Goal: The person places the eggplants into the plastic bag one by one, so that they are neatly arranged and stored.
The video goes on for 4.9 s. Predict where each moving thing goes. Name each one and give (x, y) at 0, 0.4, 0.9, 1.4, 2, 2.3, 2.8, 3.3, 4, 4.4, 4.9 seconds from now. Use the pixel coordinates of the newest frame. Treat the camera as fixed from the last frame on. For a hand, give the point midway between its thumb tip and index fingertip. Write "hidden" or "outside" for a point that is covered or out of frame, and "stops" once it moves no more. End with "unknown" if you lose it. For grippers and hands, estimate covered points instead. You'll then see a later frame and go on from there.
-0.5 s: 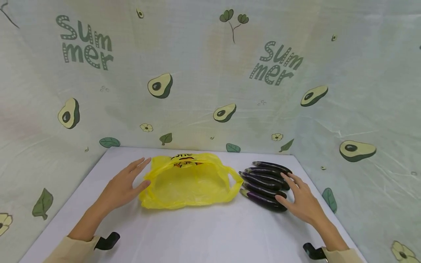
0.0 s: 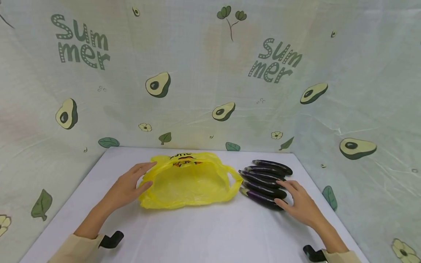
dark purple eggplant: (265, 201) (265, 201) (265, 201) (265, 200) (265, 200) (265, 200) (266, 200) (266, 199) (261, 183) (249, 185) (234, 188)
right hand: (279, 193) (277, 195) (276, 203) (276, 206) (276, 205) (275, 205) (274, 206) (276, 205) (271, 191) (257, 193) (241, 195)

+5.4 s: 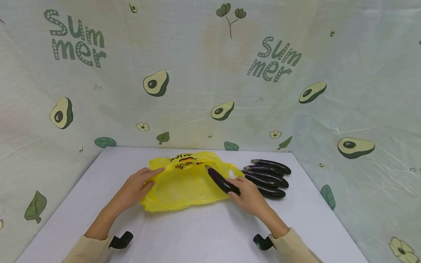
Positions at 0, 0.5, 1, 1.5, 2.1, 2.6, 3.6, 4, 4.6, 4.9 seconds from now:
dark purple eggplant: (223, 183) (221, 180) (219, 179) (218, 179) (219, 176) stops
right hand: (228, 190) (224, 184) (222, 184) (222, 184) (222, 180) (222, 179) (245, 179) (267, 180) (279, 189) (278, 192)

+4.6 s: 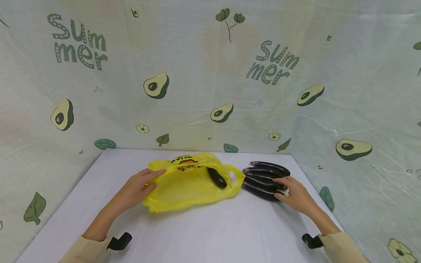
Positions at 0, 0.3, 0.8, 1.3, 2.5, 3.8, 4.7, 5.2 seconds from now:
dark purple eggplant: (262, 193) (262, 193) (263, 192) (263, 193) (268, 189) (249, 183) (230, 184) (220, 181)
right hand: (278, 190) (277, 193) (275, 197) (275, 199) (280, 195) (260, 190) (240, 191) (228, 189)

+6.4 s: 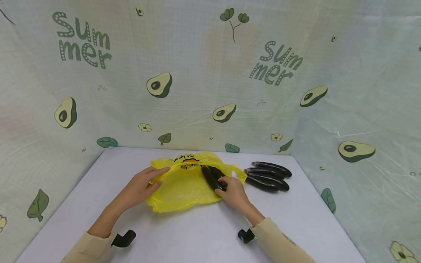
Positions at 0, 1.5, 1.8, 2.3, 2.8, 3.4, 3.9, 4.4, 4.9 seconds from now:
right hand: (217, 188) (213, 184) (216, 184) (239, 182) (262, 179) (270, 185) (270, 188) (270, 190) (271, 192)

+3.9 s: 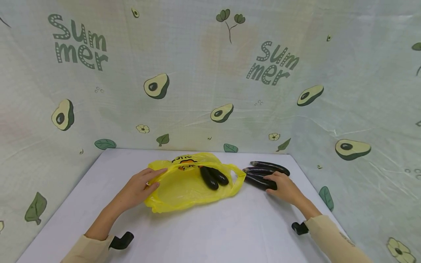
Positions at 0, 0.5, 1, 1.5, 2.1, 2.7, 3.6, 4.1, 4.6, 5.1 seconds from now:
dark purple eggplant: (262, 183) (261, 184) (261, 185) (263, 182) (255, 178) (240, 182) (218, 187) (211, 185) (204, 184) (202, 184)
right hand: (268, 187) (269, 189) (269, 191) (273, 188) (267, 185) (252, 189) (228, 195) (219, 194) (212, 192) (209, 193)

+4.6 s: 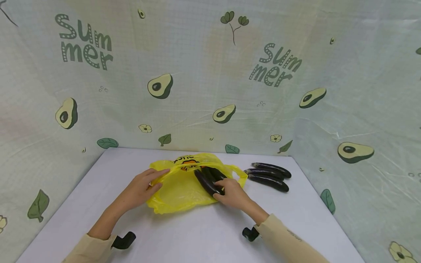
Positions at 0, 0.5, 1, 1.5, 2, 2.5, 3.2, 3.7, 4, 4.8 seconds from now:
dark purple eggplant: (207, 184) (204, 183) (203, 183) stops
right hand: (214, 192) (211, 193) (209, 192) (206, 192) (204, 189) (203, 187) (211, 187) (238, 183) (255, 181) (276, 182)

